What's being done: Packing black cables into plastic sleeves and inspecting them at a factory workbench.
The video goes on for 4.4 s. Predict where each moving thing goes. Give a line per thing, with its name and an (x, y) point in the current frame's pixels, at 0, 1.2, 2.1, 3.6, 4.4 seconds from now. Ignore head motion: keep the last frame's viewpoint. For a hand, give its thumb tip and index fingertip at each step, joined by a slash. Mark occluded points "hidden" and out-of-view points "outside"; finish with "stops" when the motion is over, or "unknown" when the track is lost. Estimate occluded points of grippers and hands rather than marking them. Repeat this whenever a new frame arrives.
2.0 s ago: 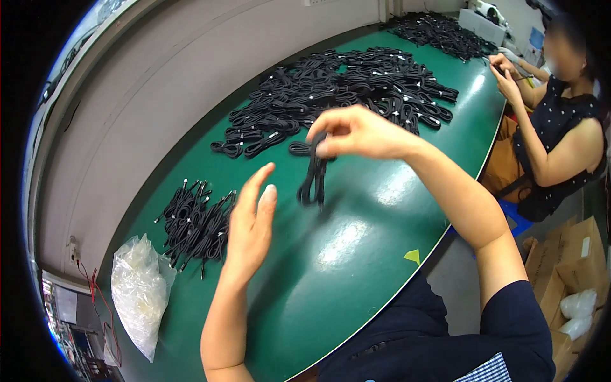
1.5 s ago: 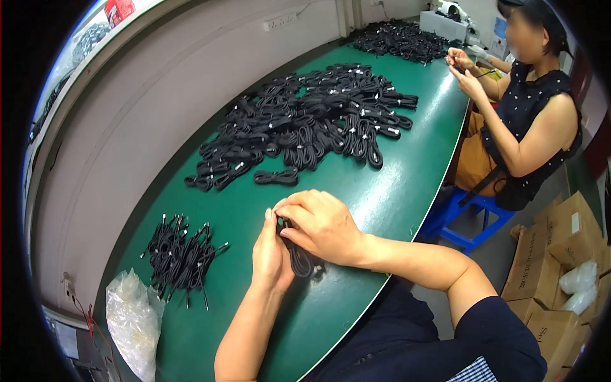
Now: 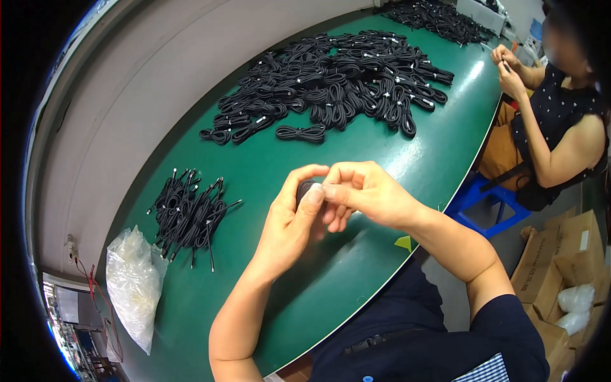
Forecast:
coiled black cable: (306, 192) (308, 261) (302, 242) (305, 230) (330, 255)
left hand: (321, 187)/(323, 173) (332, 254)/(330, 259) (323, 234)/(330, 235) (304, 189)/(317, 185) (346, 215)/(348, 230)
right hand: (324, 188)/(328, 200) (343, 236)/(348, 240) (330, 210)/(336, 206) (324, 217)/(319, 203) (350, 184)/(352, 196)

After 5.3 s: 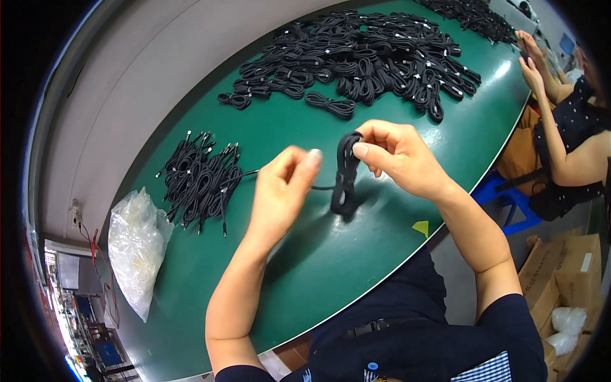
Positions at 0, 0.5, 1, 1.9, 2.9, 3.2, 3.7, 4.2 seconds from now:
coiled black cable: (346, 175) (335, 175) (339, 203) hidden hidden hidden hidden hidden
coiled black cable: hidden hidden hidden (264, 90) (322, 175) (334, 161) (328, 182) (328, 202)
left hand: (320, 158)/(320, 170) (346, 161)/(351, 159) (361, 198)/(359, 199) (223, 166)/(203, 150) (329, 152)/(336, 149) (346, 165)/(337, 157) (325, 143)/(339, 144) (336, 155)/(348, 165)
right hand: (357, 151)/(352, 152) (352, 168)/(352, 163) (382, 166)/(383, 164) (264, 98)/(268, 82) (339, 131)/(326, 126) (348, 146)/(339, 134) (349, 164)/(355, 149) (348, 170)/(352, 170)

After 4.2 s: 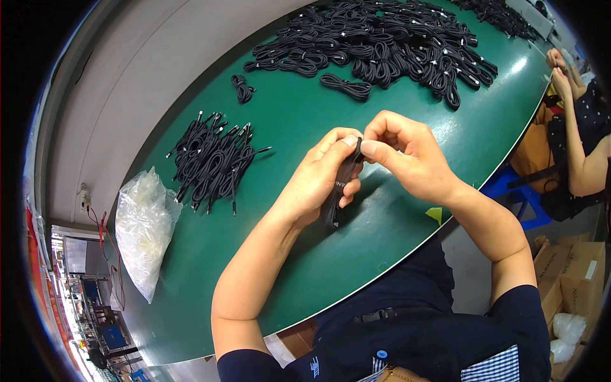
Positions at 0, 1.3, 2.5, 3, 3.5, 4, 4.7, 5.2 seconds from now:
coiled black cable: (342, 181) (369, 190) (324, 157) (364, 167) (344, 191) (355, 179) hidden hidden
coiled black cable: (346, 87) (346, 87) (346, 87) (346, 87) (346, 87) (346, 87) (330, 88) (340, 163)
left hand: (351, 134)/(363, 145) (379, 158)/(386, 180) (305, 115)/(320, 115) (347, 141)/(346, 138) (355, 132)/(371, 140) (374, 169)/(381, 175) (265, 134)/(239, 105) (328, 111)/(354, 127)
right hand: (363, 149)/(367, 150) (392, 131)/(393, 136) (350, 196)/(341, 170) (379, 131)/(385, 134) (384, 123)/(381, 133) (381, 144)/(381, 153) (334, 94)/(340, 88) (342, 142)/(346, 138)

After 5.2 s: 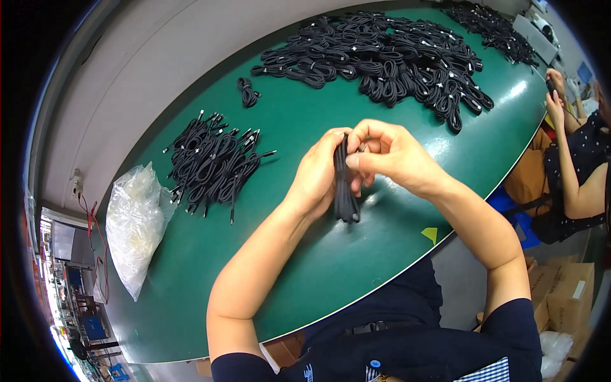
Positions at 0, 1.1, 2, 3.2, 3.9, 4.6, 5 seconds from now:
coiled black cable: (345, 181) (326, 171) (359, 188) hidden hidden hidden hidden
coiled black cable: hidden hidden hidden (363, 90) (355, 175) (352, 206) (331, 169)
left hand: (337, 129)/(360, 146) (308, 123)/(324, 130) (367, 188)/(366, 184) (315, 135)/(325, 131) (341, 142)/(363, 145) (389, 171)/(386, 187) (315, 120)/(332, 130)
right hand: (349, 161)/(353, 157) (355, 205)/(350, 182) (395, 146)/(402, 159) (374, 90)/(376, 92) (363, 154)/(368, 158) (396, 148)/(397, 155) (368, 196)/(368, 165)

